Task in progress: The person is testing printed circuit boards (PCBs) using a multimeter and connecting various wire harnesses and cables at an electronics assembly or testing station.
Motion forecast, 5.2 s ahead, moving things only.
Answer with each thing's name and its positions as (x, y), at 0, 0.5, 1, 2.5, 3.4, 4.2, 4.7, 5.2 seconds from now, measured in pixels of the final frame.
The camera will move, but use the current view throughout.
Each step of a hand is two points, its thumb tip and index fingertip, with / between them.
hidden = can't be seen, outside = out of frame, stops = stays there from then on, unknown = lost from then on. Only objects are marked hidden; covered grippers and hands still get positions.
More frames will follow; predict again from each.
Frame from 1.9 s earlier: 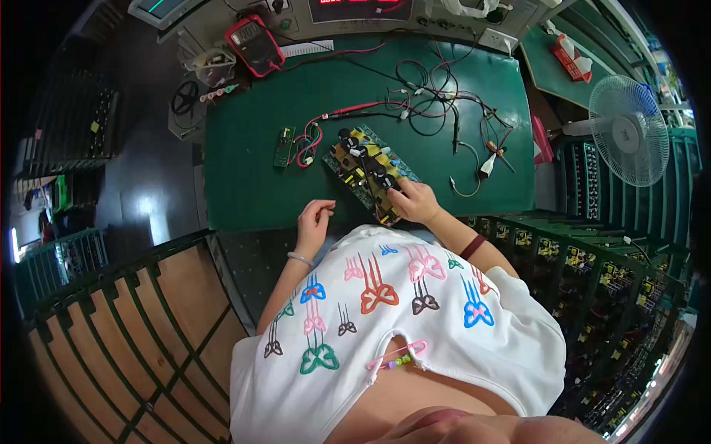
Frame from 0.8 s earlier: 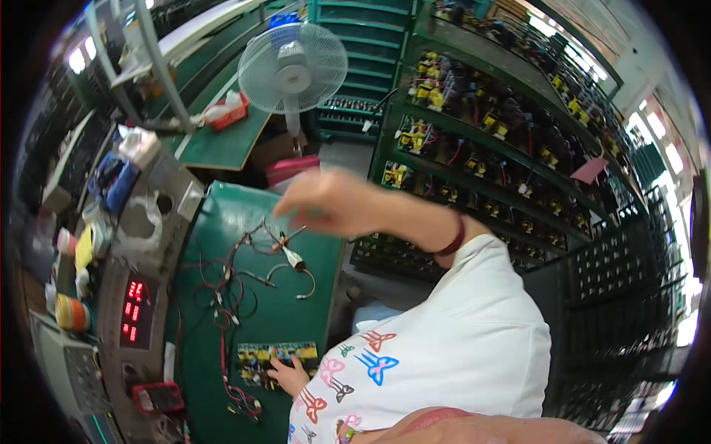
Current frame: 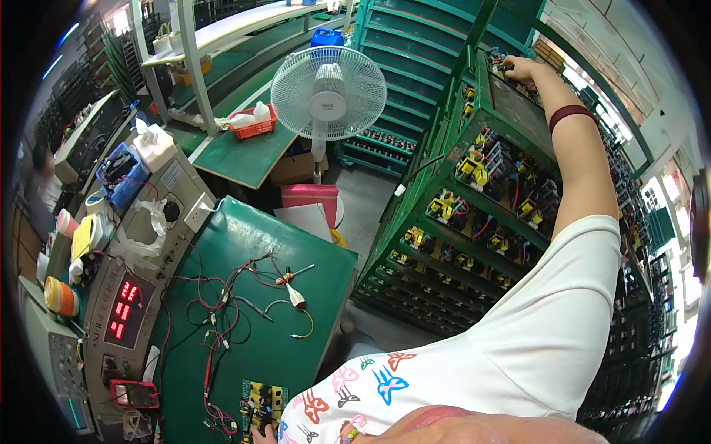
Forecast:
large green and yellow circuit board: (262, 408) (264, 416) (261, 417) (257, 432) stops
large green and yellow circuit board: (502, 67) hidden hidden (276, 362) stops
left hand: (272, 428)/(259, 425) (269, 432)/(263, 424) (270, 439)/(270, 426) outside/(267, 440) outside/(284, 438) (328, 382)/(320, 376) (321, 376)/(316, 367) (332, 390)/(327, 381)
right hand: (505, 77)/(501, 64) (521, 44)/(518, 44) unknown

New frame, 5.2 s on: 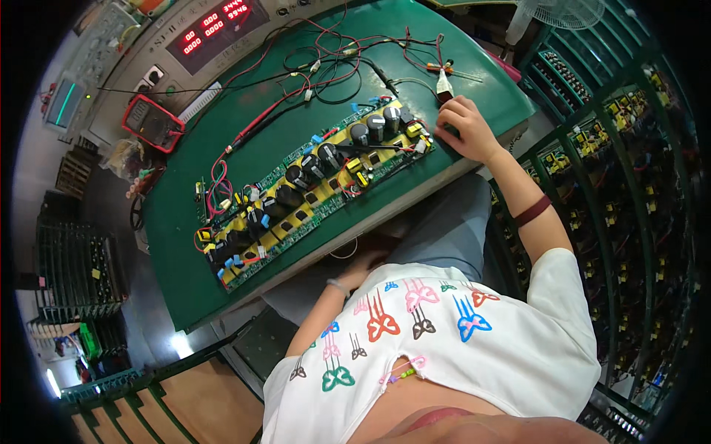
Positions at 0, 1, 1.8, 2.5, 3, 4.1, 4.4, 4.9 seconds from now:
large green and yellow circuit board: (360, 151) (356, 148) (351, 158) (355, 158) (359, 155) (349, 90) (351, 115) (353, 155)
left hand: (384, 266)/(387, 252) (346, 203)/(344, 181) (337, 220)/(335, 209) (358, 233)/(357, 220) (359, 247)/(369, 232) (402, 240)/(368, 185) (352, 200)/(302, 164) (315, 212)/(304, 170)
right hand: (442, 127)/(444, 122) (423, 162)/(412, 149) (400, 153)/(399, 143) (452, 158)/(441, 156) (383, 143)/(357, 127) (338, 75)/(362, 57) (348, 109)/(373, 97) (366, 177)/(365, 146)

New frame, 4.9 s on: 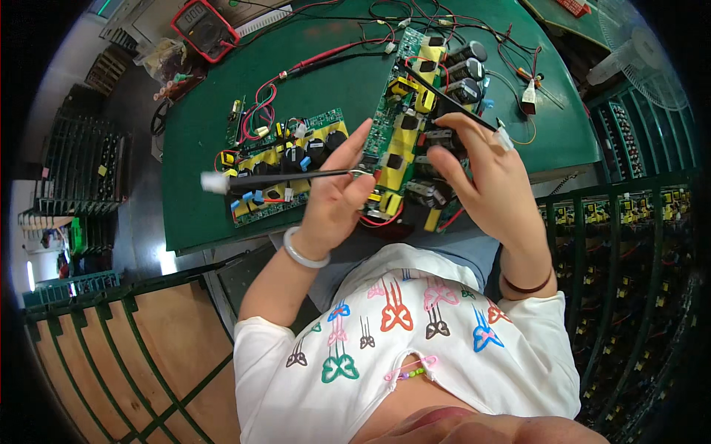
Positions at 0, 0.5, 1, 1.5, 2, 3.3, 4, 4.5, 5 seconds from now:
large green and yellow circuit board: (424, 128) (399, 163) (430, 140) stops
grey oscilloscope probe with ground clip: (471, 64) (471, 64) (471, 64) (471, 64) (471, 64) (459, 66) (470, 47) (470, 57) (466, 61)
left hand: (373, 175)/(369, 124) (333, 135)/(351, 117) (369, 67)/(376, 68) (323, 107)/(331, 102) (394, 106)/(408, 91) (414, 115)/(439, 106) (405, 48)/(409, 50) (403, 80)/(411, 78) (387, 88)/(385, 88)
right hand: (439, 158)/(448, 125) (426, 189)/(416, 154) (430, 146)/(442, 128) (426, 145)/(433, 127) (477, 117)/(452, 90) (452, 74)/(469, 75) (468, 57)/(480, 57) (476, 73)/(484, 65) (467, 84)/(461, 76)

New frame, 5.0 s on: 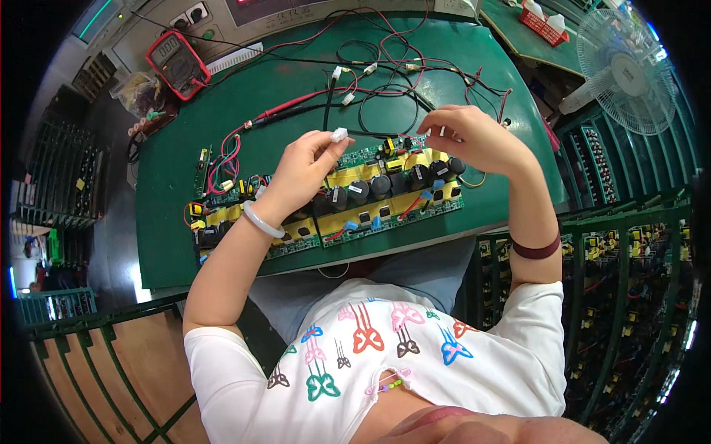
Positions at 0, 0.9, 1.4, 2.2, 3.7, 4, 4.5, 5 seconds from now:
test lead with white plug: (348, 99) (413, 58) (437, 82) (441, 87) (429, 90) (435, 93) hidden hidden
left hand: (346, 146)/(347, 143) (384, 120)/(386, 110) (414, 99)/(416, 94) (413, 106)/(414, 106) (405, 107)/(399, 100) (309, 86)/(307, 76) (227, 175)/(221, 163) (186, 167)/(185, 154)
right hand: (428, 140)/(423, 130) (416, 52)/(402, 49) (452, 72)/(423, 71) (446, 70)/(449, 77) (435, 74)/(437, 87) (439, 76)/(438, 83) (461, 73)/(459, 72) (464, 73)/(462, 71)

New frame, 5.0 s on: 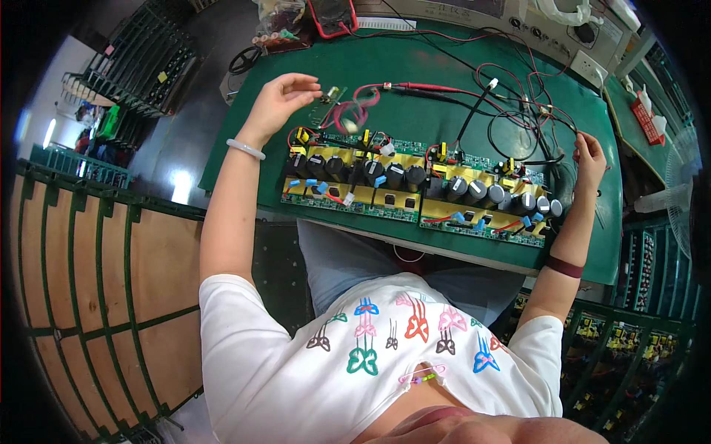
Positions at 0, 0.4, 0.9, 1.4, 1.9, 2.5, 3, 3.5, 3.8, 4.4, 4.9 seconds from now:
small green test board with wire harness: (327, 105) (331, 104) (356, 106) (392, 111) (384, 110) (377, 112) (372, 110) stops
red and black multimeter probe pair: (422, 90) (422, 90) (430, 89) (472, 100) (459, 98) (449, 99) (443, 97) stops
left hand: (314, 92)/(317, 81) (350, 116)/(343, 98) (368, 76)/(373, 77) (492, 158)/(491, 152) (491, 172)/(490, 165) (490, 169)/(488, 168) (502, 187)/(507, 165) (448, 220)/(466, 213) (463, 233)/(490, 222) (486, 228)/(507, 208) (540, 261)/(550, 248)
right hand: (579, 135)/(577, 132) (578, 135)/(576, 133) (572, 131)/(571, 129) (569, 131)/(567, 128) (565, 131)/(564, 131) (566, 132)/(565, 131) (632, 161)/(629, 154) (568, 213)/(578, 194) (568, 216)/(573, 201) (575, 216)/(579, 195) (548, 155)/(556, 153)

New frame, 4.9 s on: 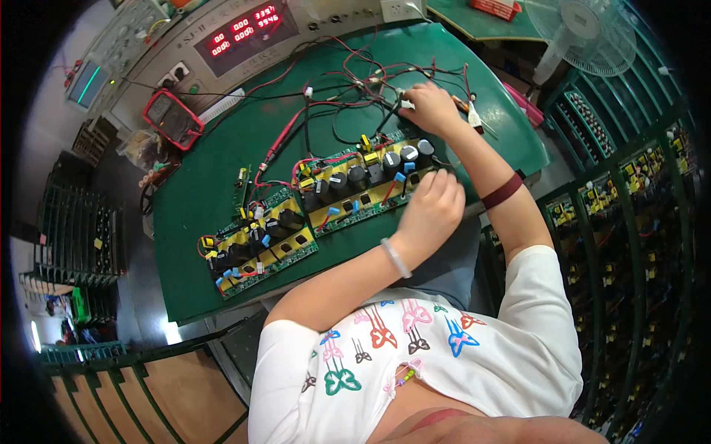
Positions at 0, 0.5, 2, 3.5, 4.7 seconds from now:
grey oscilloscope probe with ground clip: (391, 109) (420, 74) (469, 186) stops
test lead with white plug: (407, 104) (401, 71) hidden hidden hidden
left hand: (452, 203)/(453, 185) (467, 178)/(469, 171) (404, 227)/(405, 219) (405, 225)/(406, 214) (413, 225)/(414, 212)
right hand: (405, 112)/(412, 105) (428, 89)/(437, 85) (443, 191)/(446, 188) (440, 189)/(445, 189) (449, 184)/(455, 188)

